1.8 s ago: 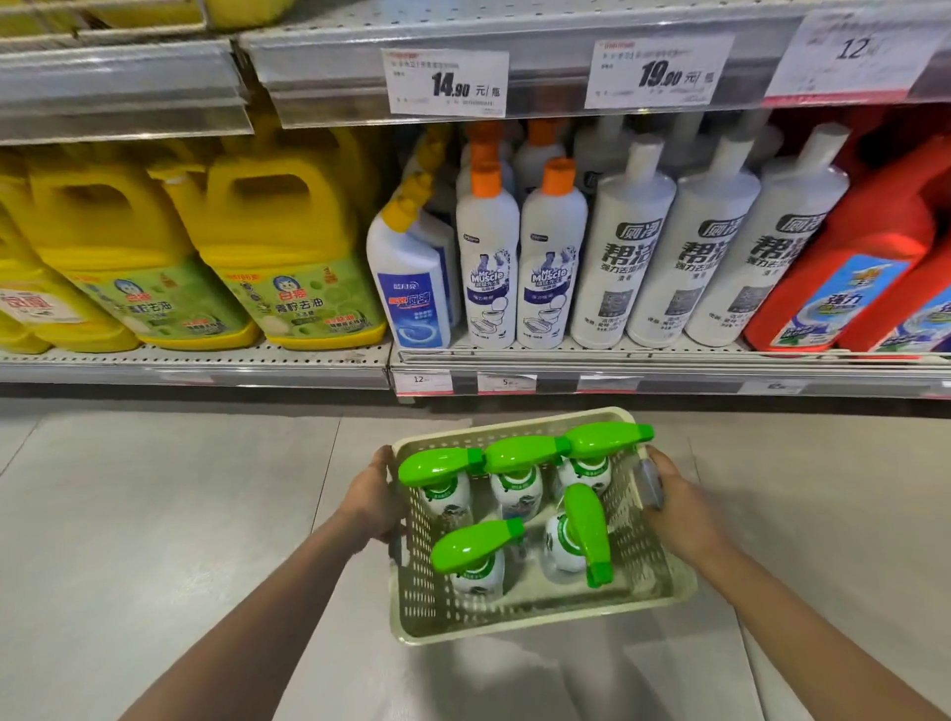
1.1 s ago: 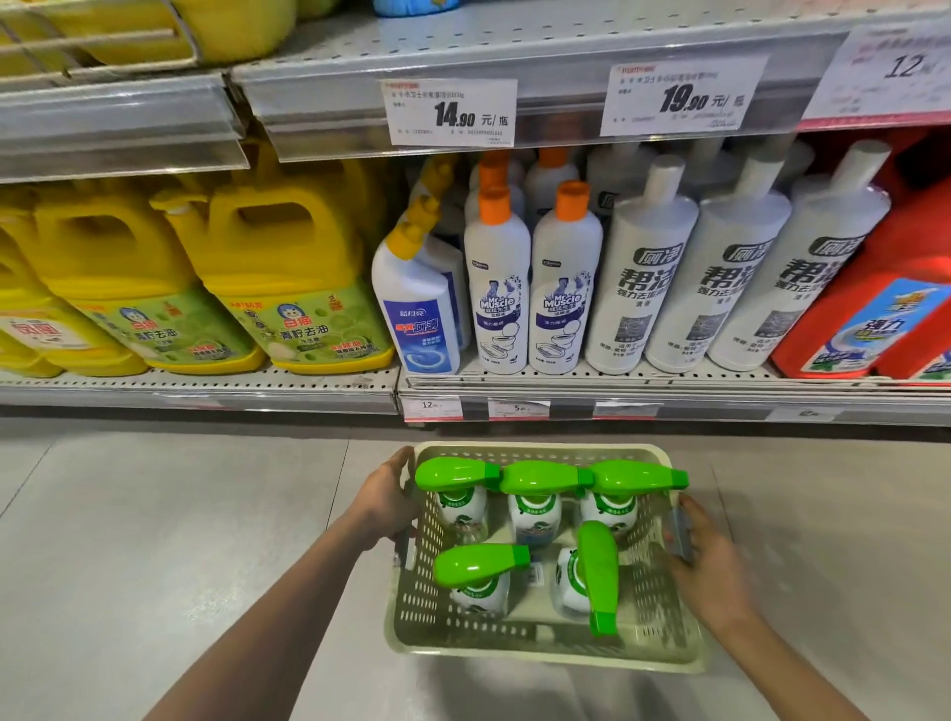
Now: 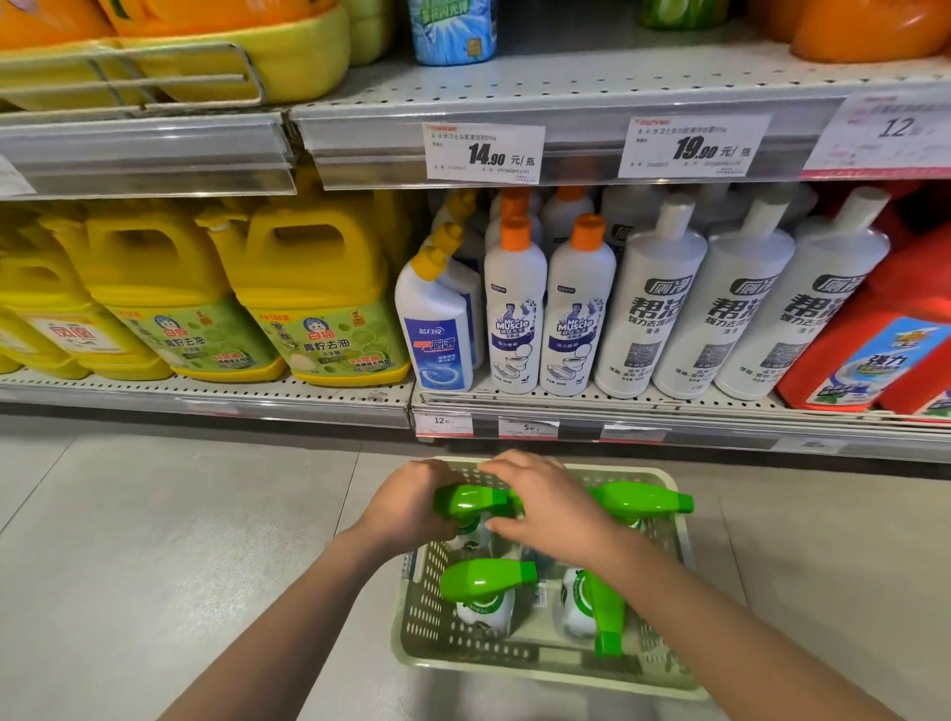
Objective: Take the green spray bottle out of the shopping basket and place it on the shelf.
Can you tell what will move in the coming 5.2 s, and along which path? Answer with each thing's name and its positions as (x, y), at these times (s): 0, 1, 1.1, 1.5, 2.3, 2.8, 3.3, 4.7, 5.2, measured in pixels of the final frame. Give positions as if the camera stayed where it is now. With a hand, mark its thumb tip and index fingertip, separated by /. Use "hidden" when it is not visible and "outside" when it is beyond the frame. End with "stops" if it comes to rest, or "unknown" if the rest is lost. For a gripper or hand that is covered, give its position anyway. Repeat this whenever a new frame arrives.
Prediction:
green-trigger spray bottle with green label: (471, 519) (441, 445) (436, 414) (425, 257) outside outside outside outside outside
left hand: (461, 526)/(467, 489) (439, 483)/(439, 398) (441, 457)/(434, 371) (435, 266)/(386, 176) outside outside outside (522, 513)/(521, 465) (538, 511)/(531, 481)
right hand: (484, 514)/(473, 455) (422, 369)/(417, 337) (417, 319)/(414, 285) outside outside outside outside (549, 514)/(544, 457) (545, 502)/(545, 458)

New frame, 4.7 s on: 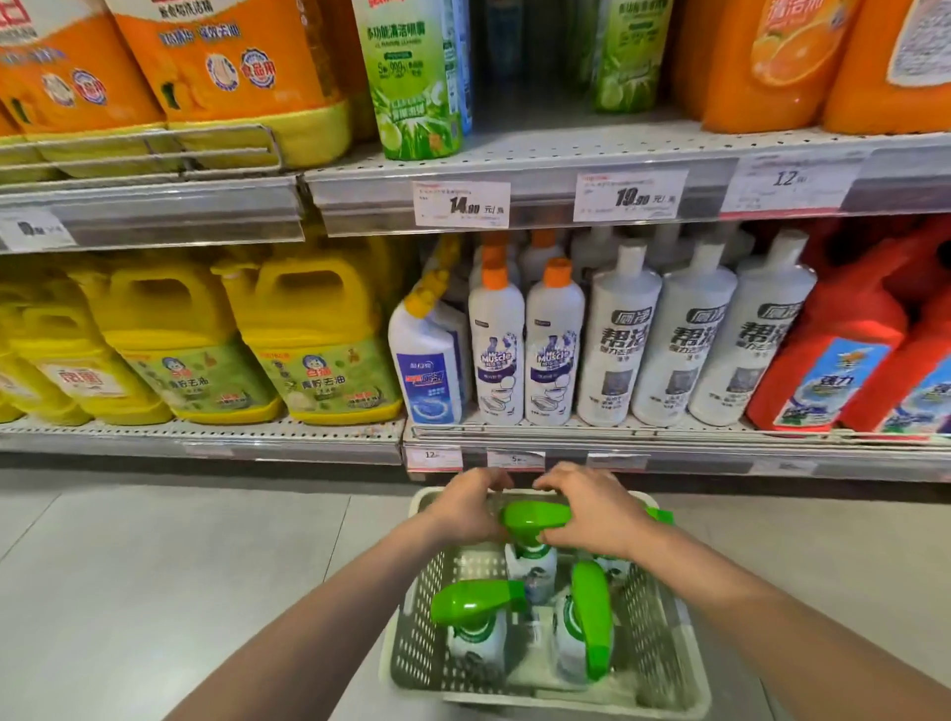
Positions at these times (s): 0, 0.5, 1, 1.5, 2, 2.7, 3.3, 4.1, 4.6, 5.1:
green-trigger spray bottle with blue label: (532, 547) (533, 546) (521, 492) (517, 417) (541, 229) outside outside outside stops
left hand: (511, 536)/(509, 491) (526, 534)/(519, 506) (528, 498)/(523, 439) (530, 475)/(518, 392) (552, 303)/(517, 204) outside (544, 3)/outside (539, 9)/outside (577, 27)/outside (600, 293)/(586, 278)
right hand: (536, 533)/(530, 481) (532, 524)/(532, 483) (526, 454)/(519, 423) (526, 349)/(521, 312) (552, 316)/(551, 170) outside (532, 28)/outside (533, 34)/outside (570, 48)/outside (637, 291)/(634, 265)

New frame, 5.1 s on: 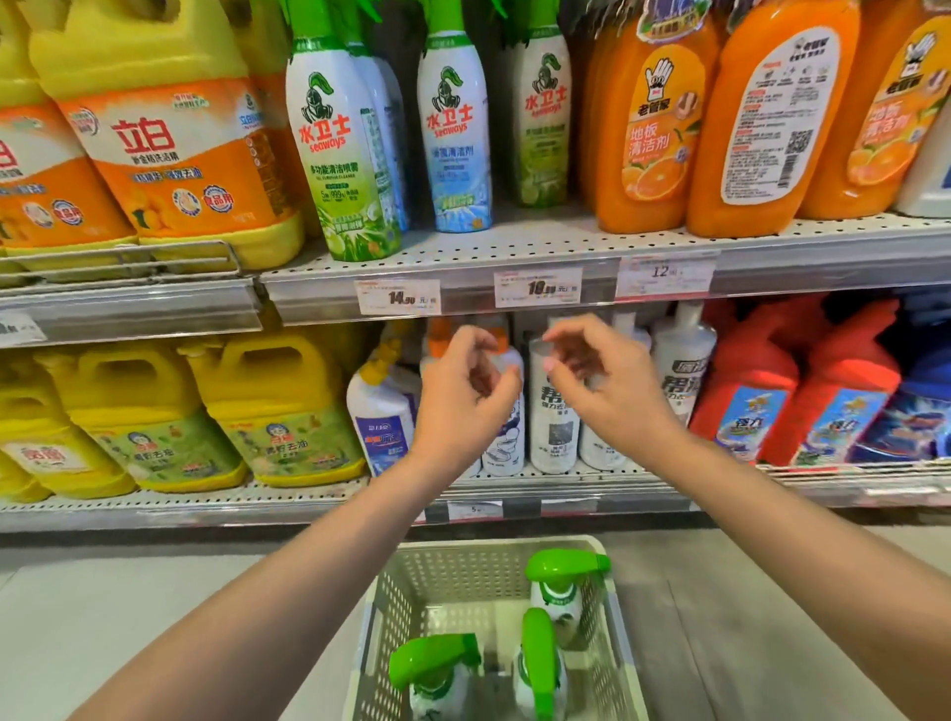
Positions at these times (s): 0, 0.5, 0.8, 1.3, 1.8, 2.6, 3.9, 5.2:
green-trigger spray bottle with green label: (559, 589) (559, 589) (559, 597) (561, 586) (562, 535) (543, 343) (545, 144) (547, 138)
left hand: (517, 374)/(504, 362) (532, 565)/(530, 521) (548, 586)/(543, 553) (551, 572)/(552, 544) (565, 555)/(553, 476) (554, 371)/(512, 304) (549, 124)/(511, 92) (547, 128)/(509, 79)
right hand: (546, 372)/(540, 352) (561, 570)/(549, 521) (563, 589)/(549, 543) (561, 574)/(547, 538) (564, 502)/(554, 465) (568, 176)/(604, 83) (513, 177)/(573, 101) unknown

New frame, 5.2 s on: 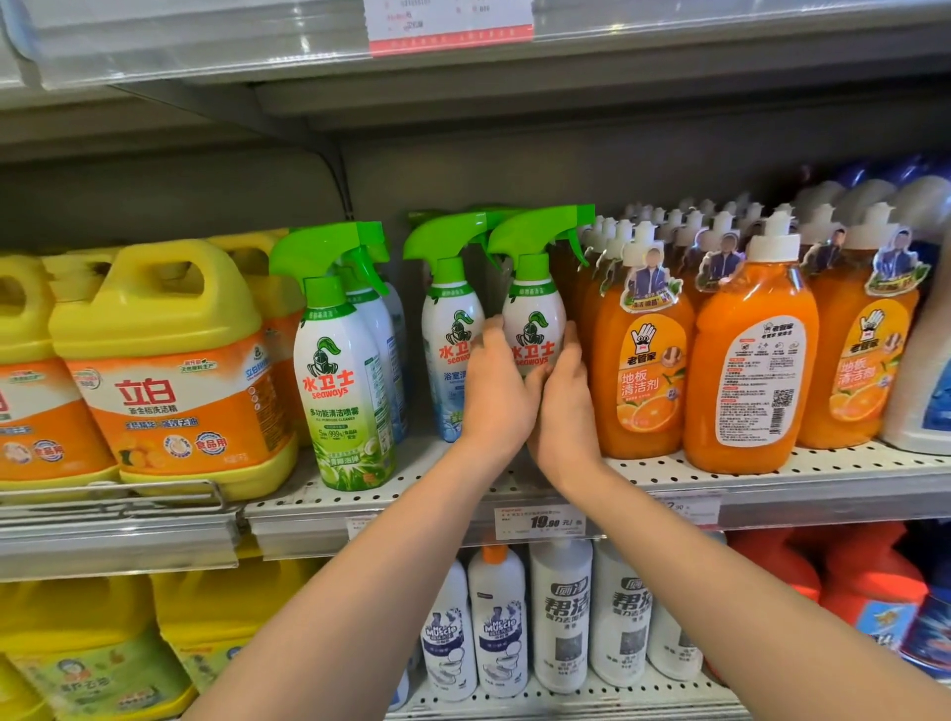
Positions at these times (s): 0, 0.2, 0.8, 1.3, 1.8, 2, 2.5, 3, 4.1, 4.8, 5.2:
green-trigger spray bottle with blue label: outside outside outside outside outside outside outside outside (443, 510) (465, 342) (461, 341)
left hand: (541, 362)/(503, 317) (542, 360)/(501, 312) (491, 419)/(475, 380) (442, 669)/(425, 659) outside outside outside outside (449, 698)/(427, 533) (480, 437)/(456, 374) (464, 421)/(429, 366)

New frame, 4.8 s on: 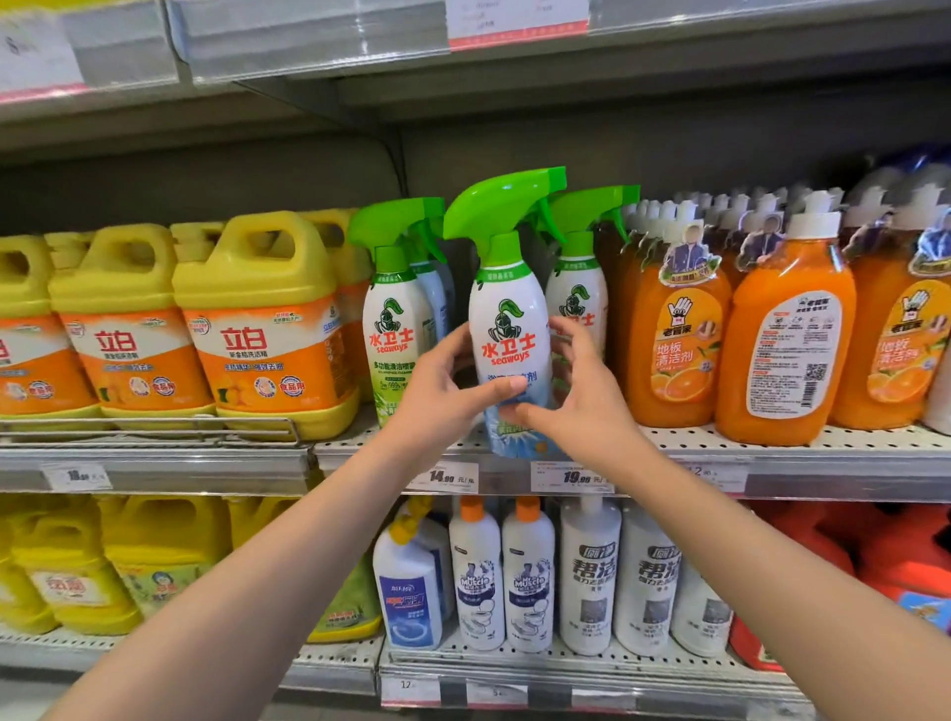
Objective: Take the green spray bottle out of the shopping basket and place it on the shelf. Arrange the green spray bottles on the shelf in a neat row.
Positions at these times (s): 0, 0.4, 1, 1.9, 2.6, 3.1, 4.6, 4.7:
green-trigger spray bottle with blue label: (508, 320) (504, 321) (498, 320) (490, 314) stops
green-trigger spray bottle with blue label: outside outside outside outside outside outside outside (521, 663)
left hand: (523, 389)/(503, 334) (508, 378)/(479, 329) (502, 371)/(470, 319) (545, 537)/(534, 507) outside outside outside/(532, 704) outside/(529, 643)
right hand: (499, 412)/(540, 321) (487, 398)/(528, 336) (489, 389)/(528, 334) (558, 514)/(550, 504) outside outside (549, 674)/(507, 596) (543, 605)/(502, 521)

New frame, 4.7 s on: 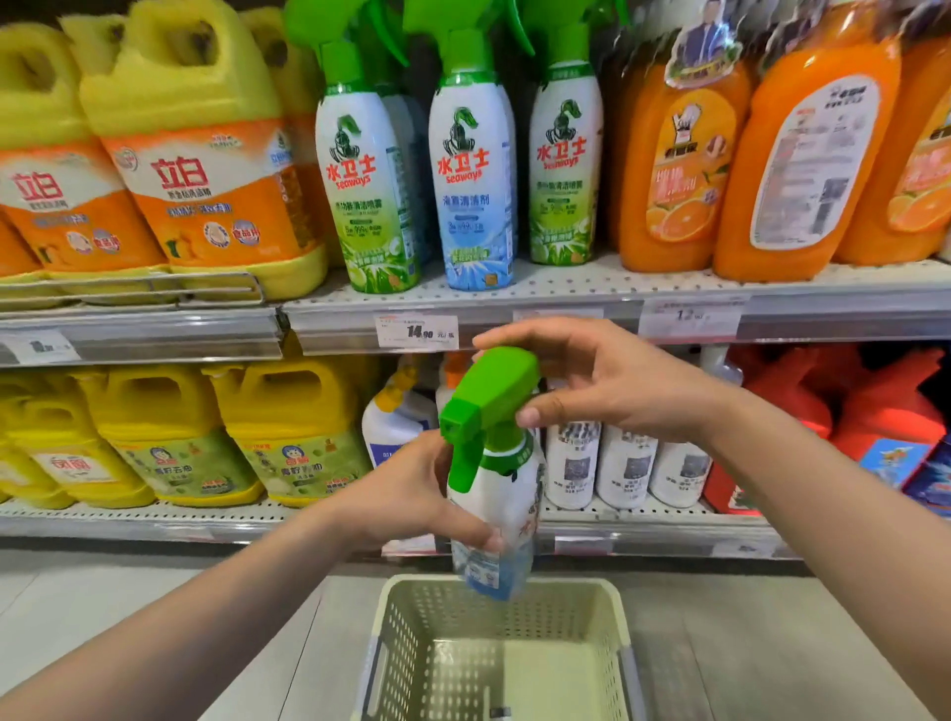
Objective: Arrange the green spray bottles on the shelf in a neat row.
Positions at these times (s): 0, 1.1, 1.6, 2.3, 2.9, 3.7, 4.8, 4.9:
green-trigger spray bottle with blue label: (495, 476) (557, 125) (591, 130) (584, 137) (580, 148) (578, 114) stops
left hand: (500, 545)/(506, 469) (579, 161)/(546, 102) (599, 148)/(581, 117) (597, 143)/(560, 95) (486, 79)/(490, 69) outside outside outside
right hand: (517, 423)/(476, 348) (532, 188)/(570, 67) (556, 189)/(608, 107) (576, 170)/(596, 112) (538, 189)/(612, 114) (549, 183)/(606, 113) (532, 174)/(629, 123) (550, 135)/(642, 92)

